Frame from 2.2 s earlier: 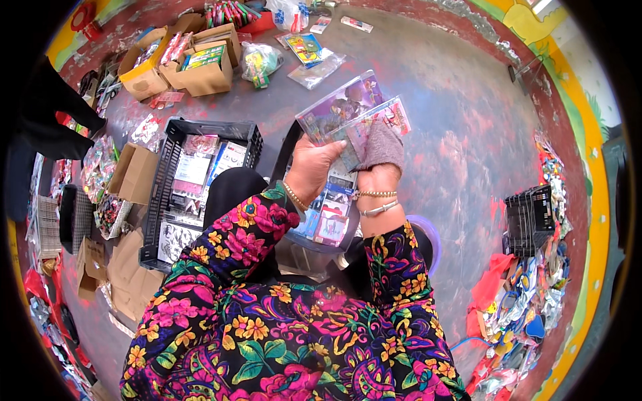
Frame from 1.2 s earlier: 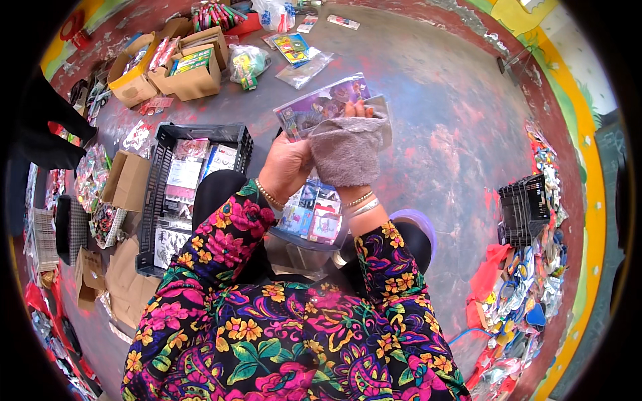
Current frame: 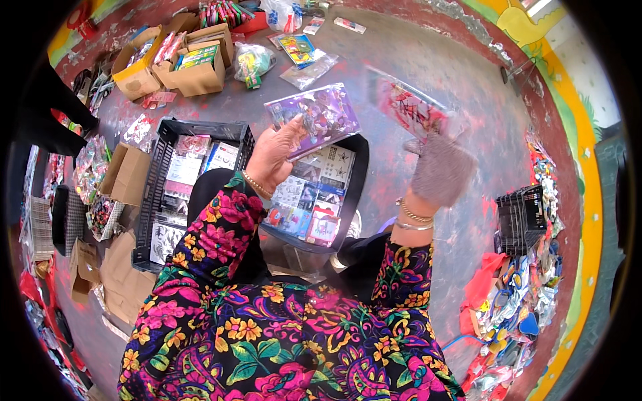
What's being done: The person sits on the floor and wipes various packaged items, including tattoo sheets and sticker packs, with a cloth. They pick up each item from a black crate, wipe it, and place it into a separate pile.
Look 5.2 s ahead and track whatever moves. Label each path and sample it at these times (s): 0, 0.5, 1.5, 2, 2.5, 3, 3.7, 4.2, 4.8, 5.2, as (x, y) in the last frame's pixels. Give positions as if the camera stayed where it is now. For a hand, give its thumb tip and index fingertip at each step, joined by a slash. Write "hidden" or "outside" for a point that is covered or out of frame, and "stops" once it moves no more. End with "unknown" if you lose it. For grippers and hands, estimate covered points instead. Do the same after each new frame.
grey-mauve cloth: (442, 169) (335, 136) (343, 137) (378, 115) (420, 145) (377, 123) (315, 131) (384, 142) (295, 138) (303, 162)
purple cartoon sticker pack: (313, 119) (335, 103) (331, 111) (337, 135) (340, 133) (341, 146) (337, 128) (328, 125) (313, 111) (314, 105)
red-patterned tattoo sheet pack with white back: (411, 106) (321, 114) (345, 110) (339, 169) (340, 147) (342, 171) (342, 125) (340, 143) (318, 109) (315, 108)
left hand: (296, 117)/(306, 116) (300, 119)/(316, 115) (315, 131)/(328, 123) (332, 166)/(344, 154) (319, 146)/(330, 139) (331, 173)/(343, 157) (311, 138)/(323, 130) (315, 144)/(326, 134) (295, 123)/(307, 122) (293, 123)/(307, 122)
right hand: (417, 142)/(418, 136) (322, 169)/(315, 153) (315, 162)/(314, 137) (370, 127)/(373, 109) (438, 134)/(435, 123) (386, 129)/(383, 109) (316, 157)/(313, 133) (397, 125)/(406, 113) (315, 158)/(303, 141) (323, 160)/(306, 146)

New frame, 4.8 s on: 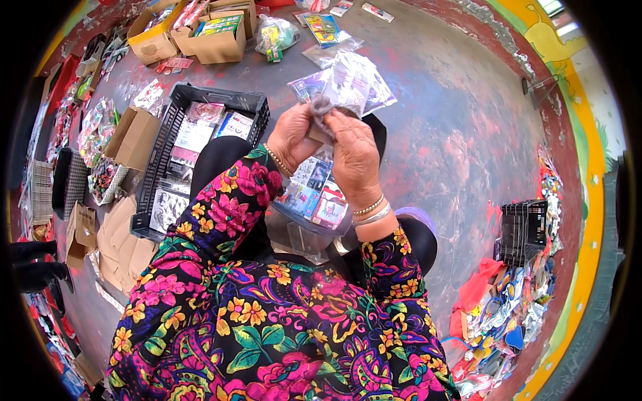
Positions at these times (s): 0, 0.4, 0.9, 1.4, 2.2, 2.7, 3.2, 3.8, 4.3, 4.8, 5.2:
grey-mauve cloth: (322, 114) (327, 139) (318, 142) (405, 136) (373, 139) (377, 132) hidden hidden (265, 90) (282, 101) (288, 104)
purple cartoon sticker pack: (341, 90) (344, 84) (336, 80) (340, 86) (354, 114) (367, 75) (323, 61) (325, 77) (228, 56) (260, 74) (279, 75)
red-patterned tattoo sheet pack with white back: (346, 88) (344, 87) (336, 82) (338, 95) (349, 156) (357, 93) (329, 86) (357, 96) (338, 142) (299, 197) (302, 204)
left hand: (321, 100)/(333, 100) (321, 99)/(334, 99) (315, 92)/(326, 94) (319, 97)/(329, 96) (354, 140)/(365, 129) (315, 97)/(340, 94) (307, 82)/(315, 78) (335, 99)/(343, 91) (220, 53)/(227, 43) (243, 51)/(255, 40) (255, 51)/(270, 42)
right hand: (339, 137)/(330, 118) (347, 139)/(332, 123) (330, 149)/(321, 132) (442, 132)/(442, 113) (390, 108)/(399, 91) (389, 119)/(387, 102) (377, 112)/(372, 107) (364, 117)/(363, 112) (350, 153)/(350, 147) (302, 208)/(304, 204) (312, 201)/(314, 191)

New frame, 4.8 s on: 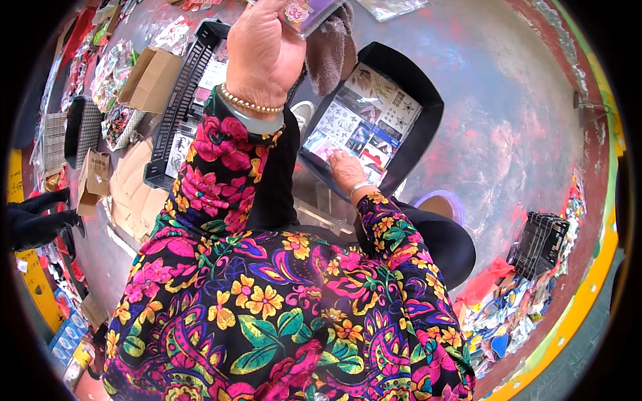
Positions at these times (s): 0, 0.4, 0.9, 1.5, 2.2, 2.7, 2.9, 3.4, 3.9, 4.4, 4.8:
grey-mauve cloth: (331, 50) (340, 55) (352, 56) (357, 62) (356, 78) (461, 107) (502, 117) (495, 132) (414, 71) (447, 68) (447, 63)
purple cartoon sticker pack: (306, 12) (332, 17) (345, 21) (357, 25) (367, 5) (395, 25) (409, 36) (419, 57) (450, 92) (437, 82) (441, 94)
left hand: outside outside outside outside (329, 11)/(348, 8) (353, 25)/(374, 23) (368, 30)/(386, 28) (380, 49)/(395, 43) (395, 84)/(421, 68) (376, 56)/(414, 54) (397, 59)/(435, 72)
right hand: (331, 166)/(333, 163) (342, 160)/(346, 149) (342, 158)/(340, 155) (339, 155)/(338, 154) (404, 66)/(377, 51) (482, 95)/(463, 83) (526, 119)/(519, 108) (535, 130)/(532, 128) (396, 95)/(399, 54) (404, 88)/(429, 48) (416, 75)/(439, 46)

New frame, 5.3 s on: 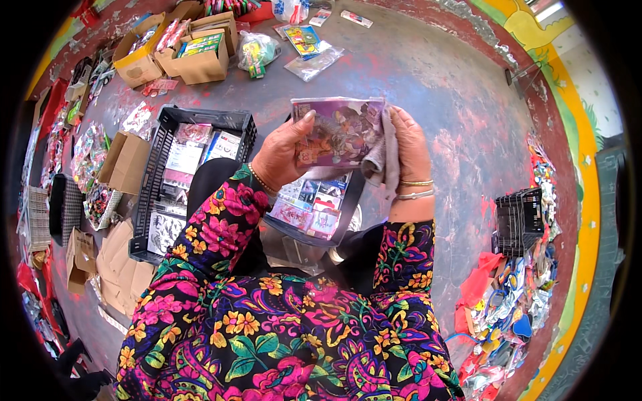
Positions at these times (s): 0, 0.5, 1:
grey-mauve cloth: (381, 155) (371, 126) (364, 150)
purple cartoon sticker pack: (337, 132) (348, 101) (295, 102)
left hand: (307, 115)/(326, 113) (296, 99)/(318, 108) (273, 95)/(295, 91)
right hand: (391, 111)/(382, 105) (372, 127)/(374, 112) (413, 129)/(397, 125)

